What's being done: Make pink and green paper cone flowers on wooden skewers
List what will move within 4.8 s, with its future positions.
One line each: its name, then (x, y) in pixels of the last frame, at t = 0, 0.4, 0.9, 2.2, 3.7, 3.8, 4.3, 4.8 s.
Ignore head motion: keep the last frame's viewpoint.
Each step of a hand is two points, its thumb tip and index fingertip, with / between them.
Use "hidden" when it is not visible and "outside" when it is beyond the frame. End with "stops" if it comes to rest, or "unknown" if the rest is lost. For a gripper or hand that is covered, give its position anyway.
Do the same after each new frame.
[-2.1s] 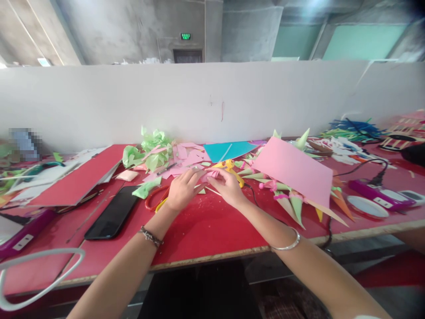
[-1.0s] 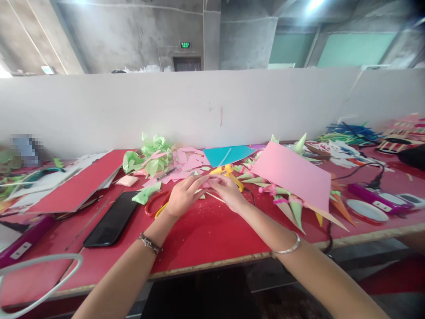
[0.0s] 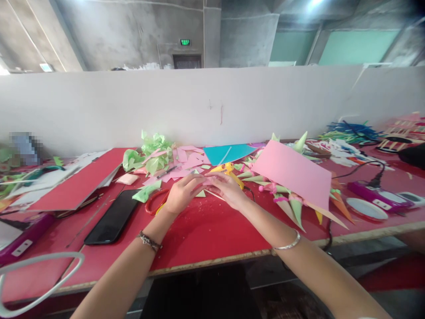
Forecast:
light green paper cone: (201, 194) (201, 194) (201, 194) (197, 193) (202, 184) stops

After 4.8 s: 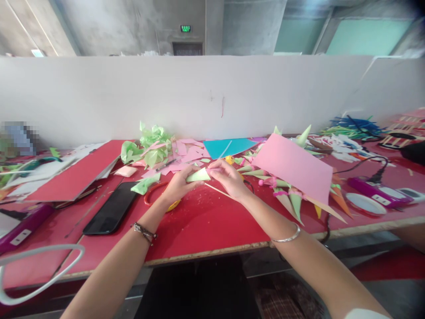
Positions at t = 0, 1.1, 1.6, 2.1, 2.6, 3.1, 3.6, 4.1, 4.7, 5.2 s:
left hand: (205, 182)/(203, 173) (204, 182)/(203, 175) (205, 182)/(205, 177) (205, 185)/(205, 177) (203, 183)/(201, 178) (203, 181)/(198, 180) (202, 182)/(200, 180) (200, 183)/(199, 175) (200, 182)/(197, 180) (200, 183)/(197, 180)
right hand: (211, 171)/(210, 171) (209, 173)/(208, 173) (214, 169)/(204, 162) (212, 173)/(199, 166) (209, 174)/(204, 161) (208, 174)/(203, 173) (207, 176)/(207, 176) stops

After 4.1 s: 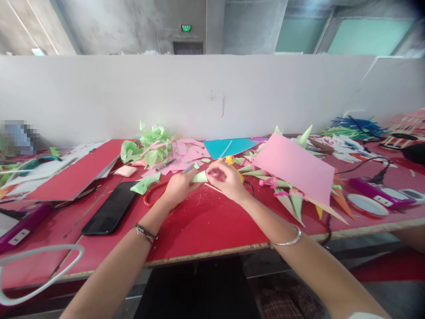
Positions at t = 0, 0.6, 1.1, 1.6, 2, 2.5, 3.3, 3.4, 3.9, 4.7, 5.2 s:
pink rolled paper rose: (210, 175) (209, 177) (209, 178) (213, 180) (213, 179) (205, 176) (203, 180) (203, 181) (205, 181) stops
left hand: (200, 183)/(199, 175) (200, 182)/(197, 180) (200, 183)/(197, 180) (206, 187)/(203, 182) (206, 185)/(204, 180) (207, 185)/(214, 179) (207, 186)/(207, 190) (206, 186)/(207, 188) (206, 186)/(207, 185) (203, 185)/(201, 188) (205, 184)/(204, 186)
right hand: (208, 176)/(207, 175) (207, 177)/(206, 176) (207, 177)/(207, 176) (215, 170)/(204, 165) (215, 171)/(206, 164) (202, 186)/(198, 175) (200, 188)/(198, 181) (200, 189)/(198, 183) (201, 187)/(200, 183) (201, 187)/(202, 185) (202, 185)/(204, 184)

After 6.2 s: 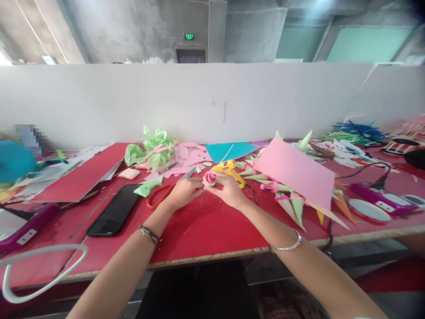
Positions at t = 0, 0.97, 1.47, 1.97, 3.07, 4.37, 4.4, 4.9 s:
pink rolled paper rose: (211, 178) (194, 189) stops
light green paper cone: (206, 182) (199, 201) stops
green tissue paper piece: (148, 187) (158, 181) (169, 178) (184, 173) (203, 187) (198, 180) (197, 179) (193, 184)
left hand: (206, 189)/(207, 189) (161, 188)/(159, 178) unknown
right hand: (204, 187)/(206, 188) (203, 199)/(215, 210) (204, 196)/(214, 206) (202, 196)/(210, 204) (204, 191)/(201, 185) (203, 182)/(201, 180) (203, 183)/(200, 177) (203, 185)/(199, 183)

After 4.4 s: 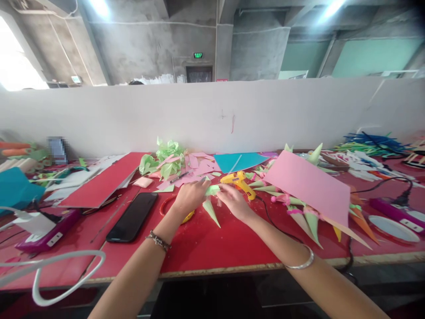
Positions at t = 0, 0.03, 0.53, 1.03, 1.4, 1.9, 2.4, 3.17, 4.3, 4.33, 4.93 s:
green tissue paper piece: (212, 191) (211, 190) (207, 194) (169, 196) (178, 188) (169, 191) stops
small green tissue ball: hidden hidden hidden hidden (222, 195) hidden hidden hidden hidden hidden (251, 224)
left hand: (207, 194)/(209, 184) (207, 195)/(209, 184) (213, 197)/(217, 196) (185, 180)/(191, 194) (192, 192)/(185, 174) unknown
right hand: (216, 193)/(213, 190) (216, 194)/(212, 187) (215, 195)/(211, 193) (217, 198)/(216, 201) (217, 195)/(217, 198) (204, 198)/(194, 180) (162, 250)/(176, 183) (155, 235)/(169, 177) (177, 250)/(171, 222) (181, 249)/(171, 224) (241, 220)/(237, 219)

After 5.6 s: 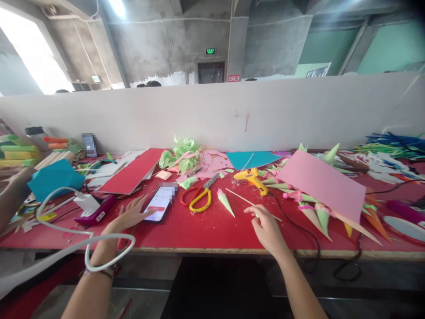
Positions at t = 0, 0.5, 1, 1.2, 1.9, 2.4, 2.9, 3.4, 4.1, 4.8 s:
pink rolled paper rose: (220, 192) (219, 188) (219, 184) (219, 180) (218, 183) (220, 183) (223, 185) stops
light green paper cone: (226, 203) (228, 208) (219, 196) (217, 186) stops
small green tissue ball: (256, 215) (250, 216) (248, 217) (247, 216) (249, 212) (251, 210) (254, 211) (234, 174) (226, 180) (225, 183)
left hand: (156, 204)/(150, 193) (234, 193)/(218, 180) (222, 191)/(212, 176) (221, 189)/(211, 171) (218, 191)/(215, 173) (218, 191)/(216, 176) (219, 192)/(219, 177) (220, 192)/(219, 177) (218, 192)/(216, 178) (218, 192)/(215, 180)
right hand: (256, 217)/(245, 211) (245, 217)/(245, 223) (245, 218)/(242, 220) (245, 218)/(241, 216) (248, 216)/(243, 207) (252, 212)/(246, 209) (251, 212)/(248, 208) (237, 173)/(232, 172) (227, 182)/(224, 177) (228, 181)/(224, 177)

